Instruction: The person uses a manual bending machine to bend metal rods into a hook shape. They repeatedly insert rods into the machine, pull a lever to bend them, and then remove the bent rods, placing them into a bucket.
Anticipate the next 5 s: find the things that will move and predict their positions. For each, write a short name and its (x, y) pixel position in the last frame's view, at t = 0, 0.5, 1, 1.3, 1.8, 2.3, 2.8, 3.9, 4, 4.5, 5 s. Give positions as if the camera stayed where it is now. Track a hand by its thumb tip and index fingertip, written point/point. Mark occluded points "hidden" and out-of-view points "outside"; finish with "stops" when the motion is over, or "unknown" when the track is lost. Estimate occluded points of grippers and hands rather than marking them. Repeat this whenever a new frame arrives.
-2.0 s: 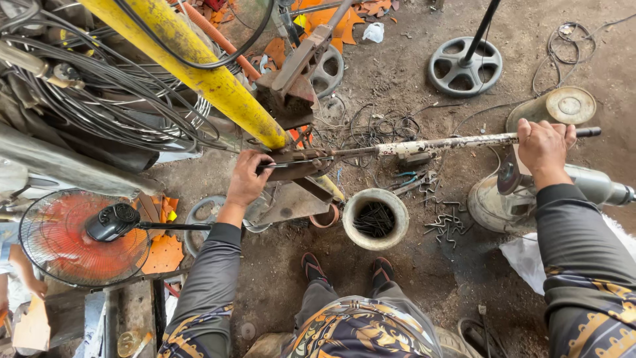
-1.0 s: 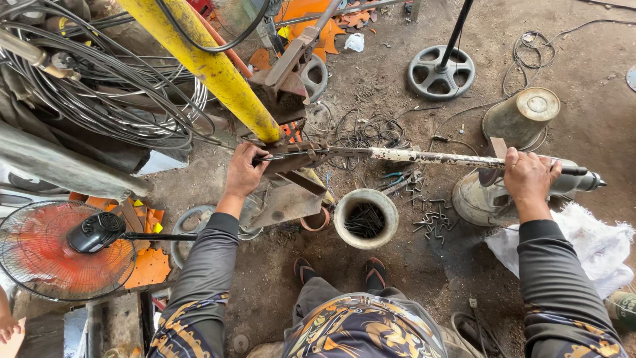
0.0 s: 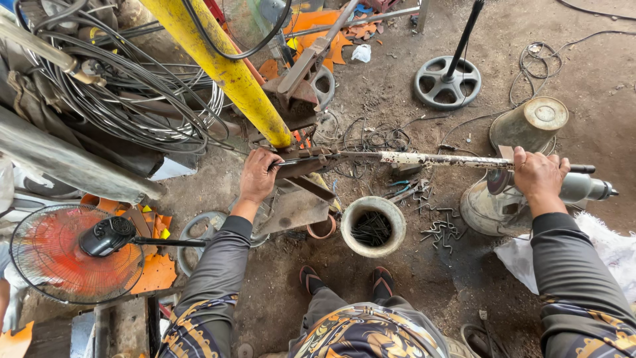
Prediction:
long lever handle with chipped white paint: (465, 161) (469, 170) (470, 181) (448, 248) (356, 283) (346, 277) (416, 253) (458, 177) (452, 183) (435, 128) (471, 195)
short dark metal rod: (296, 161) (296, 158) (293, 154) (293, 153) (298, 154) (304, 150) (297, 150) (335, 154) (337, 161) (339, 156) hidden
short dark metal rod: hidden hidden hidden hidden hidden hidden hidden (303, 152) (304, 156) (309, 155) (317, 139)
left hand: (281, 165)/(279, 161) (279, 164)/(277, 159) (278, 158)/(277, 154) (281, 155)/(276, 151) (287, 157)/(283, 149) (288, 155)/(285, 146) (278, 154)/(277, 148) (310, 156)/(307, 149) (310, 157)/(306, 149) (315, 163)/(311, 149) (312, 152)/(311, 141)
right hand: (520, 148)/(524, 164) (526, 161)/(534, 175) (538, 191)/(548, 212) (500, 297)/(500, 316) outside outside (438, 313)/(461, 327) (360, 158)/(367, 148) (379, 163)/(388, 152) (449, 119)/(450, 122) (515, 208)/(522, 224)

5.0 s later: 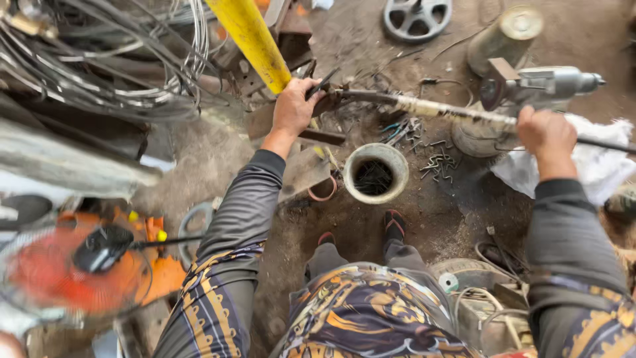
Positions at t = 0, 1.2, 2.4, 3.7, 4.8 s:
long lever handle with chipped white paint: (477, 116) (434, 217) (422, 229) (471, 140) (444, 95)
short dark metal rod: hidden hidden (349, 121) (347, 107) hidden
short dark metal rod: (323, 83) (320, 70) (332, 115) (333, 99) hidden
left hand: (321, 98)/(317, 86) (318, 81)/(325, 76) (339, 121)/(346, 136) (336, 115)/(344, 129) (319, 118)/(321, 106)
right hand: (528, 111)/(534, 128) (472, 294)/(469, 310) (462, 303)/(458, 319) (544, 134)/(548, 150) (505, 61)/(513, 79)

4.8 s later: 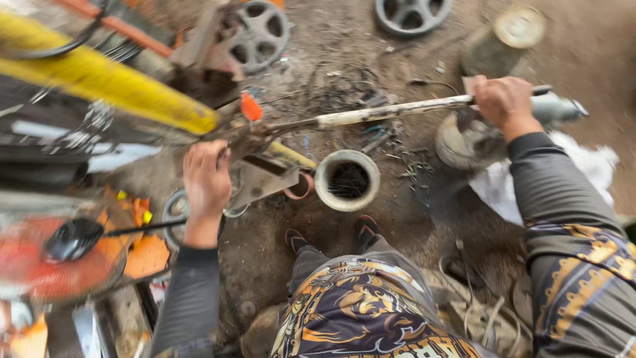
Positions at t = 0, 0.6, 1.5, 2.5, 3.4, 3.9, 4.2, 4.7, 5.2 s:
long lever handle with chipped white paint: (412, 107) (417, 83) (425, 118) (415, 198) (323, 254) (309, 251) (372, 228) (367, 80) (367, 80)
left hand: (233, 155)/(231, 146) (231, 151)/(221, 138) (224, 148)/(218, 144) (222, 135)/(214, 133) (216, 139)/(210, 132) (215, 145)/(209, 136) (207, 147)/(203, 143) (267, 162)/(270, 159) (268, 153)/(263, 151)
right hand: (479, 80)/(489, 100) (488, 45)/(492, 55) (500, 99)/(506, 116) (483, 248)/(482, 263) (344, 342)/(347, 342) (316, 337)/(328, 343) (409, 289)/(427, 295) (251, 154)/(252, 147) (259, 154)/(258, 145)

